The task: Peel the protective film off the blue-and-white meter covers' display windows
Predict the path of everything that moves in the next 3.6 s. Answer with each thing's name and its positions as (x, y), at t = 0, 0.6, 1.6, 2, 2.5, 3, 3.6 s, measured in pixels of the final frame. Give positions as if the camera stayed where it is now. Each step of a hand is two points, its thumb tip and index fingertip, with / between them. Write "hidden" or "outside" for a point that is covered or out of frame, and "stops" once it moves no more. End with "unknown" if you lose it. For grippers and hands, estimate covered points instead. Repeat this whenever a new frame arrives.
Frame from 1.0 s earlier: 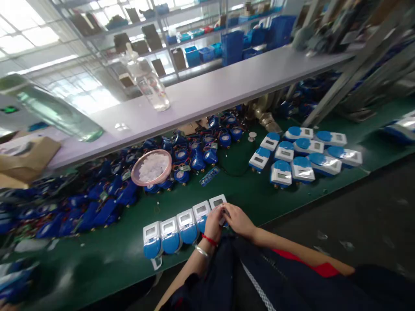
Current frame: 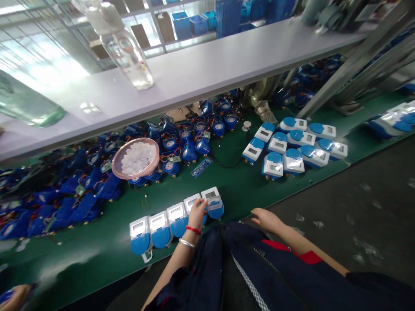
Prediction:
left hand: (208, 200)/(206, 203) (203, 199)/(203, 195) stops
right hand: (254, 218)/(253, 215) (219, 194)/(220, 197) (215, 193)/(216, 195) stops

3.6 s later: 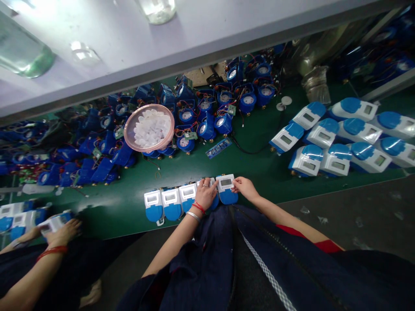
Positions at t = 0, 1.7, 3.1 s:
blue-and-white water meter: (153, 206) (137, 206) (140, 212)
white display window plate: (225, 182) hidden (186, 200)
left hand: (216, 190)/(219, 181) (123, 222)/(118, 206) (131, 228)/(120, 214)
right hand: (233, 181)/(233, 183) (136, 143)/(140, 146) (118, 210)/(117, 207)

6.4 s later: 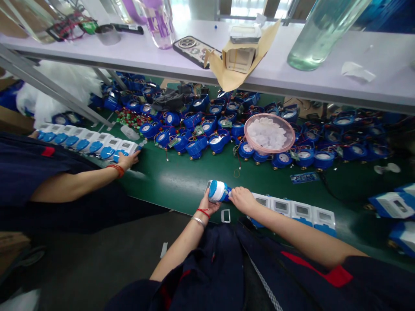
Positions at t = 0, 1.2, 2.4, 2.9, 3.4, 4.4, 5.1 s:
blue-and-white water meter: (219, 192) (153, 161) (148, 165) stops
blue-and-white water meter: (259, 207) (259, 207) (241, 202) (235, 201) (237, 200) (241, 202) (243, 201)
small translucent plastic cap: hidden hidden hidden hidden (258, 142) (241, 190) hidden
left hand: (210, 188)/(217, 192) (162, 165)/(157, 163) (240, 213)/(238, 197) (233, 212)/(232, 196) (234, 211)/(233, 195) (237, 213)/(236, 196) (237, 212)/(239, 193)
right hand: (230, 198)/(235, 196) (258, 143)/(260, 143) unknown

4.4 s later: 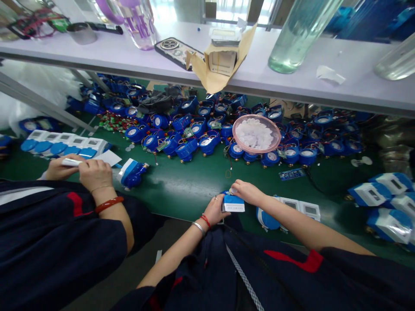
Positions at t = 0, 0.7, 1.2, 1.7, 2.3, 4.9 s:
blue-and-white water meter: (233, 203) (235, 200) (226, 191) (218, 184) (221, 194) (167, 174)
blue-and-white water meter: (268, 216) (268, 216) (268, 216) (268, 216) (268, 216) (239, 197)
small translucent plastic cap: hidden hidden hidden (252, 155) (235, 195) hidden
right hand: (234, 192)/(234, 190) (229, 183)/(224, 182) (244, 142)/(247, 141) (253, 157)/(251, 153) (235, 199)/(233, 193) (243, 200)/(245, 189)

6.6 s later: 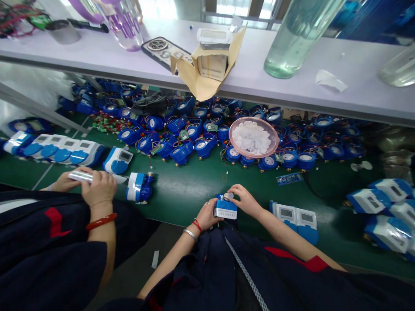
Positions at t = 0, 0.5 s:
right hand: (231, 199)/(228, 193) (228, 198)/(235, 200)

